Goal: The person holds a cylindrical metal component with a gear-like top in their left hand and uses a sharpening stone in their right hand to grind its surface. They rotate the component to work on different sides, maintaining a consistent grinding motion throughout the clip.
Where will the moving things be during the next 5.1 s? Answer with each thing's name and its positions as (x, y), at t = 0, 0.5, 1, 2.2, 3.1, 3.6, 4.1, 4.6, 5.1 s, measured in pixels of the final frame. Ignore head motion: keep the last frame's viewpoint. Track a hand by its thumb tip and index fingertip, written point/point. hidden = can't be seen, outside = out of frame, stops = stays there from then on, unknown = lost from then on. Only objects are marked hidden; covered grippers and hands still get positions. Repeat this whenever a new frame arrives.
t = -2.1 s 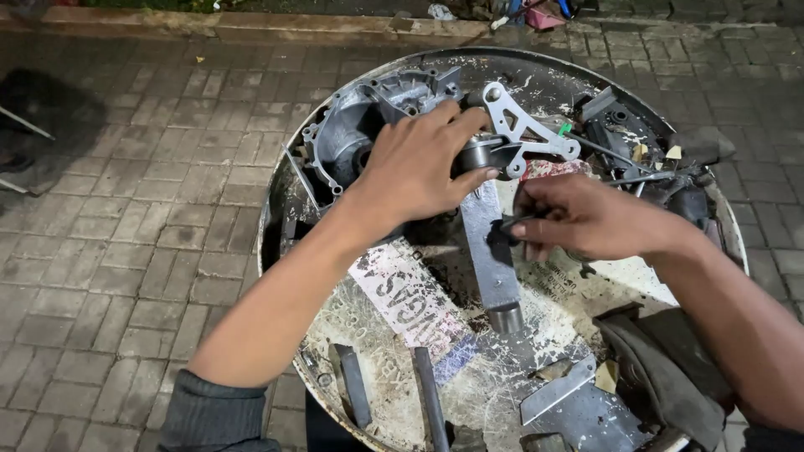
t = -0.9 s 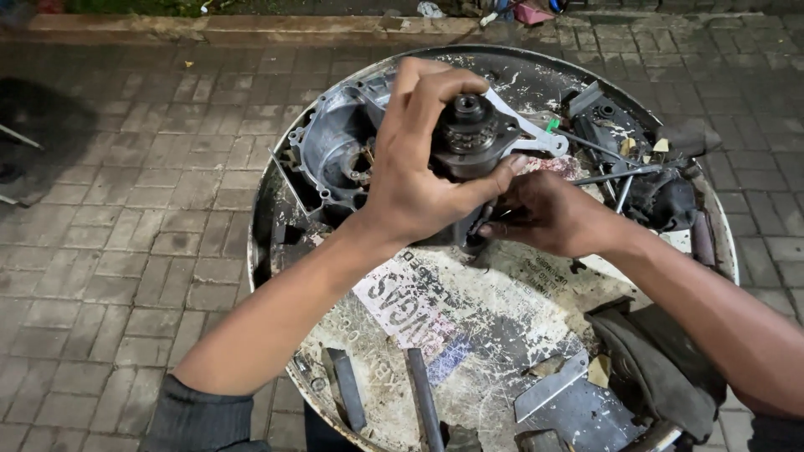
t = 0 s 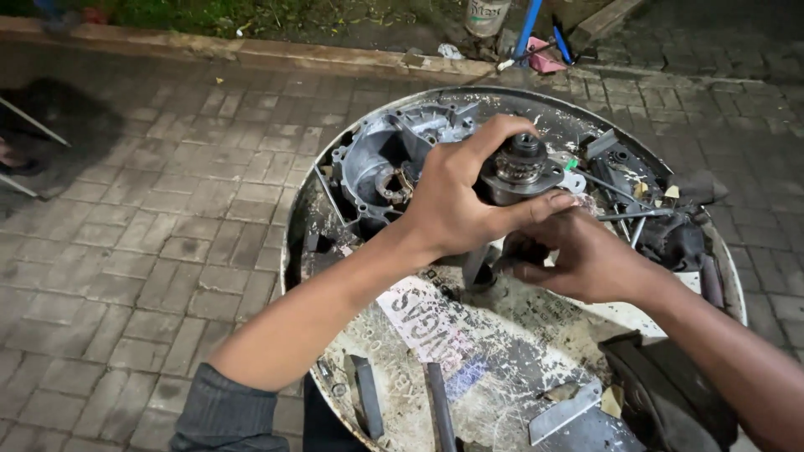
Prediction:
metal shaft component with gear top: (514, 187) (496, 169) (500, 175) (516, 199) (514, 198) (508, 193) stops
left hand: (558, 209)/(537, 140) (546, 187)/(509, 124) (547, 194)/(513, 131) (554, 221)/(532, 155) (547, 221)/(535, 155) (542, 220)/(532, 154) (540, 216)/(530, 157) stops
right hand: (512, 274)/(502, 256) (500, 263)/(492, 258) (494, 281)/(496, 279) (498, 290)/(491, 280) (497, 281)/(495, 281) (497, 286)/(508, 291) (496, 287)/(501, 282) (499, 276)/(509, 279) (502, 274)/(497, 275)

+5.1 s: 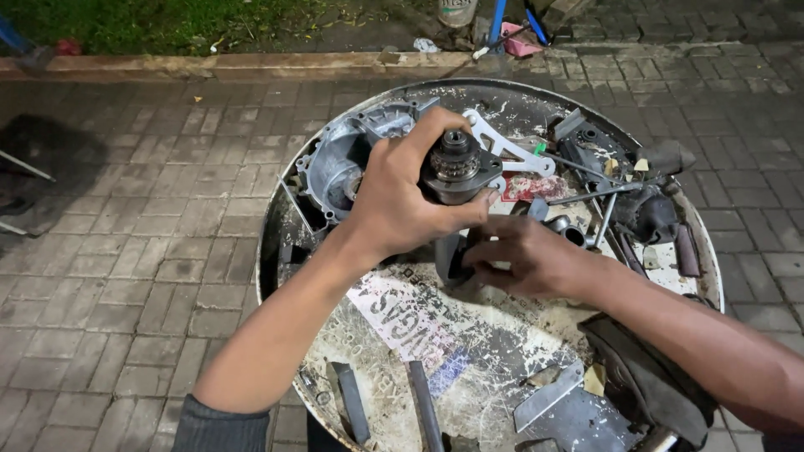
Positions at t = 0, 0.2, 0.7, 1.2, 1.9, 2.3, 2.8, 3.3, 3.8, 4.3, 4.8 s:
right hand: (472, 267)/(467, 268) (464, 282)/(462, 277) (464, 283)/(463, 276) (469, 272)/(469, 274) (468, 275)/(470, 273) (459, 288)/(461, 282) (462, 286)/(460, 276) (465, 273)/(468, 274) (469, 271)/(473, 271) (469, 272)/(484, 276) (465, 276)/(497, 283)

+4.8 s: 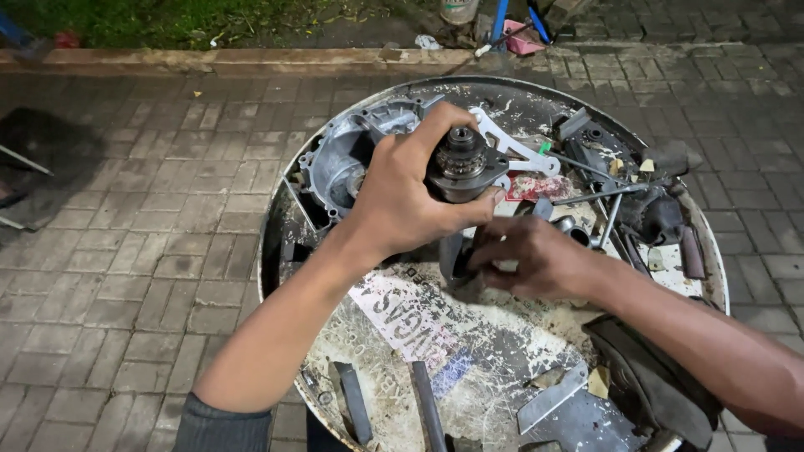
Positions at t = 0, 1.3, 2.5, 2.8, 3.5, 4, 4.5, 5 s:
right hand: (470, 277)/(502, 284) (470, 273)/(467, 271) (474, 274)/(470, 273) (467, 276)/(475, 276) (467, 276)/(471, 275) (468, 281)/(474, 278) (469, 276)/(486, 279) (466, 279)/(473, 282)

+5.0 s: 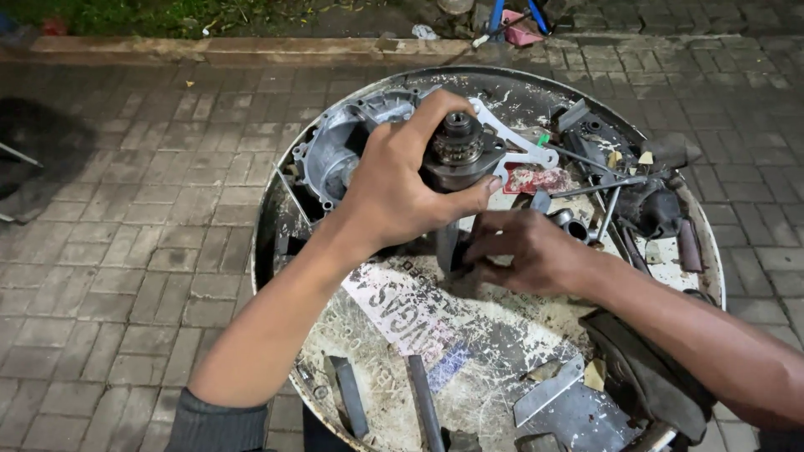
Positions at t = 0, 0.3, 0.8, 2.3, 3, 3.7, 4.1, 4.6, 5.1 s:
right hand: (464, 272)/(471, 275) (461, 283)/(466, 276) (464, 276)/(462, 270) (463, 284)/(462, 279) (478, 263)/(466, 262) (478, 258)/(469, 258) (484, 266)/(459, 279) (492, 271)/(452, 282) (484, 271)/(459, 282)

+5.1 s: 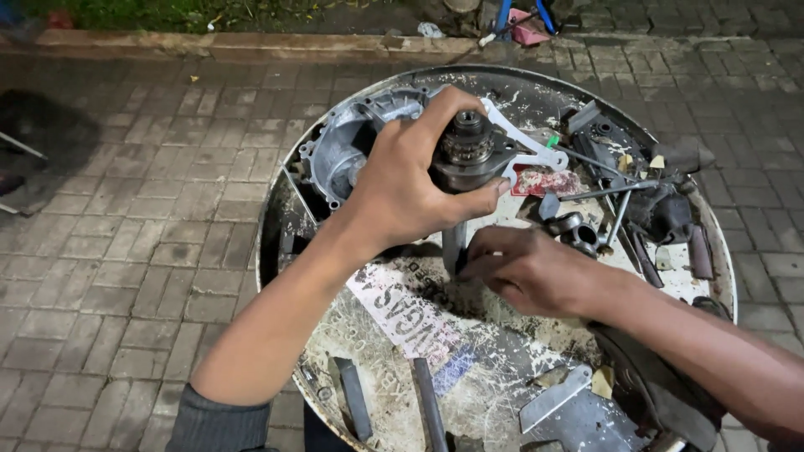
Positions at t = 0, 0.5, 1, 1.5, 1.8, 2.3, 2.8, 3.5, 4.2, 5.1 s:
right hand: (491, 274)/(465, 285) (498, 273)/(460, 284) (488, 274)/(462, 282) (483, 269)/(472, 278) (479, 291)/(463, 290) (471, 292)/(463, 288) (474, 285)/(466, 285) (475, 276)/(469, 278) (479, 273)/(469, 271) (471, 301)/(470, 292)

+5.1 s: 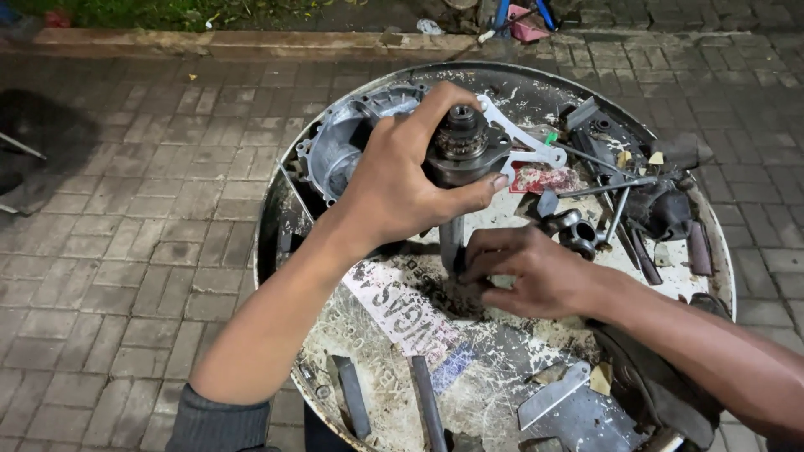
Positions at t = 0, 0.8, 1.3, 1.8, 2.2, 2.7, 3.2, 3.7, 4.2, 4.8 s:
right hand: (468, 298)/(468, 290) (470, 276)/(464, 278) (474, 275)/(468, 277) (472, 274)/(463, 273) (469, 273)/(463, 274) (472, 265)/(468, 268) (478, 264)/(469, 270) (477, 262)/(469, 263) (476, 265)/(467, 265) (476, 270)/(471, 275)

